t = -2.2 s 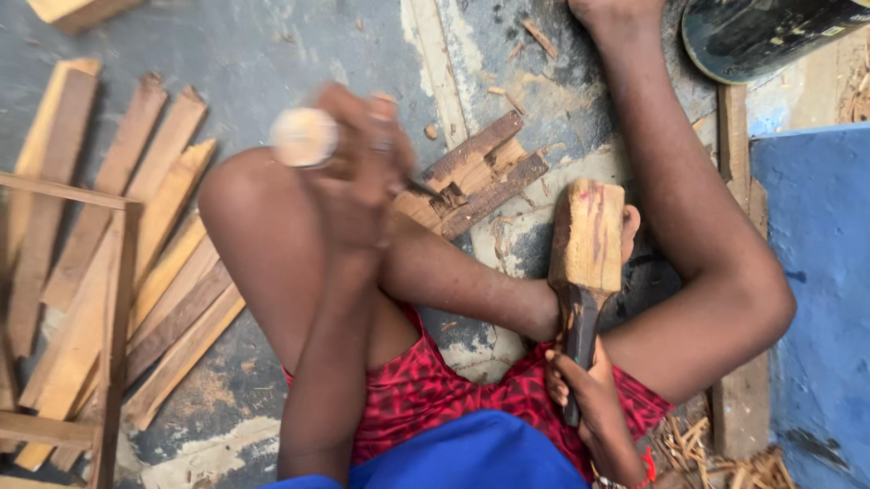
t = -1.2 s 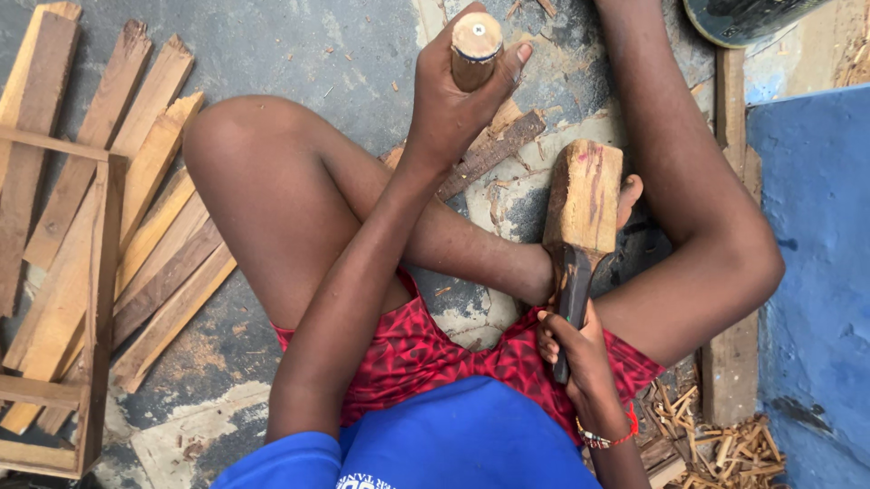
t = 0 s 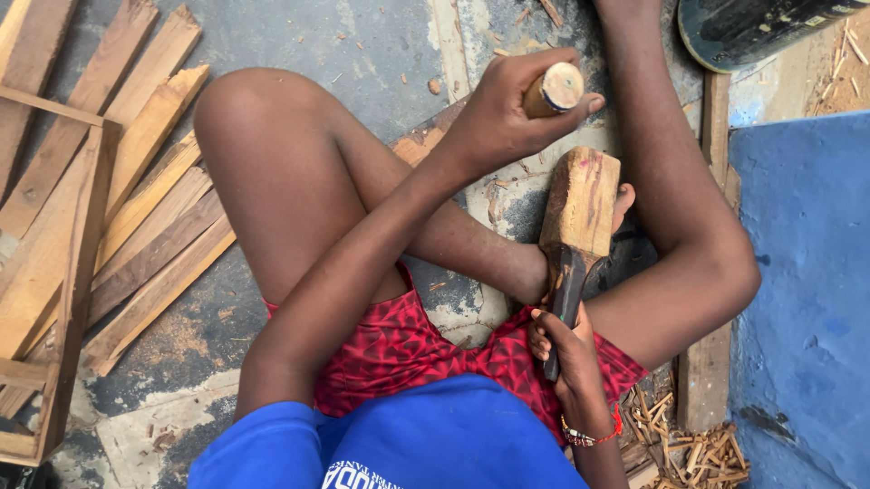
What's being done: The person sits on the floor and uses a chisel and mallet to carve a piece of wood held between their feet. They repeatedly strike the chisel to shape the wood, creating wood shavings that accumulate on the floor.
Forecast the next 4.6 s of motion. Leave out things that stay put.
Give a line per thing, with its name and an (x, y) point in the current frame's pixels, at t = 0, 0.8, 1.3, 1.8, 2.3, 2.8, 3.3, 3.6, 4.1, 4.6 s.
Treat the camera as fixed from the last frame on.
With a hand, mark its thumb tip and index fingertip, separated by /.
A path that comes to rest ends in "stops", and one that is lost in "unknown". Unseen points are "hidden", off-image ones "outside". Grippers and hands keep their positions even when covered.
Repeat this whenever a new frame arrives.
wooden-handled chisel: (546, 98) (562, 76) (604, 60) (583, 84) (577, 83) (584, 81) (566, 76) (565, 70) (558, 55) (552, 17)
wooden mallet with dark handle: (576, 240) (788, 272) (731, 164) (676, 165) (735, 148) (819, 158) (855, 161) (727, 157) (662, 147) (642, 106)
left hand: (601, 107)/(565, 100) (620, 97)/(582, 99) (635, 85)/(616, 80) (619, 107)/(608, 97) (617, 100)/(601, 85) (618, 104)/(604, 92) (593, 93)/(572, 88) (594, 89)/(575, 82) (579, 77)/(567, 63) (581, 30)/(564, 33)
right hand: (537, 312)/(548, 304) (661, 305)/(685, 299) (656, 247)/(678, 211) (648, 276)/(715, 184) (668, 245)/(684, 226) (700, 234)/(717, 229) (763, 194)/(788, 171) (698, 282)/(706, 266) (654, 254)/(648, 220) (635, 222)/(625, 202)

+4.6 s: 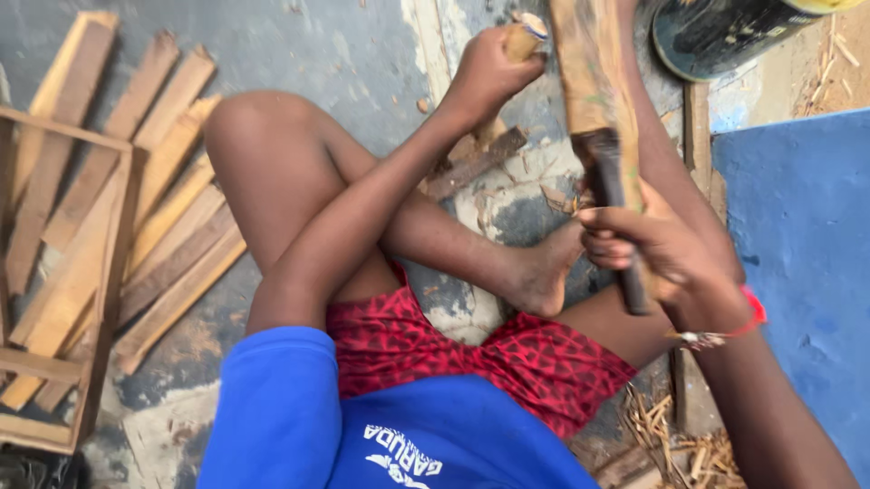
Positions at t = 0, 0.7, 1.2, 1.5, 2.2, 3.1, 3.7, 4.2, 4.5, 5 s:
wooden-handled chisel: (517, 49) (410, 69) (489, 89) (484, 86) (523, 93) (519, 86) (530, 84) (512, 102) (483, 124) (470, 95)
wooden mallet with dark handle: (595, 115) (543, 262) (549, 248) (554, 244) (734, 194) (684, 143) (649, 162) (579, 195) (599, 250) (571, 276)
left hand: (542, 58)/(529, 62) (446, 15)/(438, 22) (526, 81)/(513, 84) (522, 72)/(505, 79) (552, 99)/(540, 87) (537, 94)/(529, 76) (549, 98)/(540, 89) (533, 118)/(528, 97) (520, 164)/(506, 146) (520, 108)/(494, 113)
right hand: (600, 218)/(592, 202) (530, 343)/(548, 305) (527, 323)/(544, 291) (531, 319)/(550, 282) (638, 243)/(685, 221) (663, 260)/(679, 261) (656, 275)/(642, 249) (582, 291)/(576, 268) (570, 332)/(587, 302) (542, 348)/(558, 324)

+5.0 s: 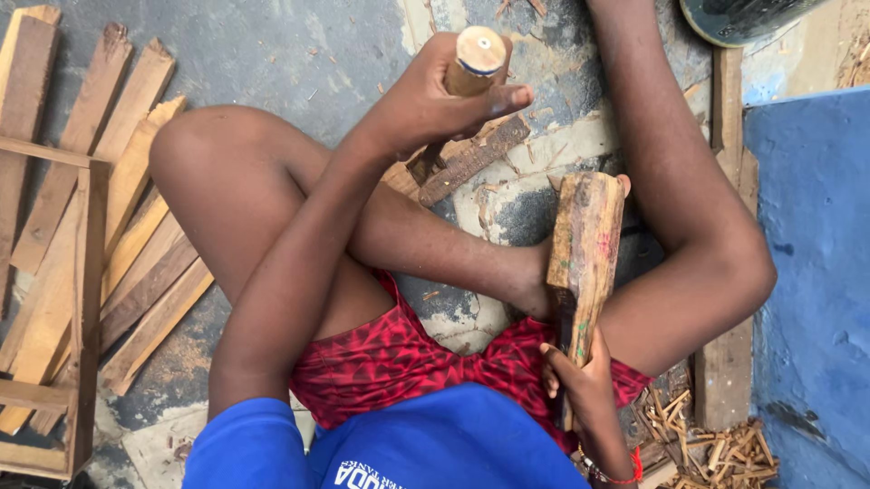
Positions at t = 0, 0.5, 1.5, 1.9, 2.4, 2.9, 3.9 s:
wooden-handled chisel: (462, 82) (446, 70) (477, 27) (468, 36) outside (538, 19) (524, 30)
wooden mallet with dark handle: (582, 272) (581, 265) (570, 257) (580, 261) (665, 84) (631, 93) (677, 80)
left hand: (525, 100)/(493, 102) (522, 38)/(482, 63) (527, 31)/(504, 40) (524, 9)/(507, 13) (557, 24)/(541, 30) (556, 52)/(542, 54) (540, 62)/(526, 67)
right hand: (545, 349)/(564, 321) (543, 342)/(563, 311) (538, 307)/(613, 263) (560, 311)/(595, 266) (623, 193)/(648, 117) (584, 198)/(640, 114) (620, 163)/(624, 158)

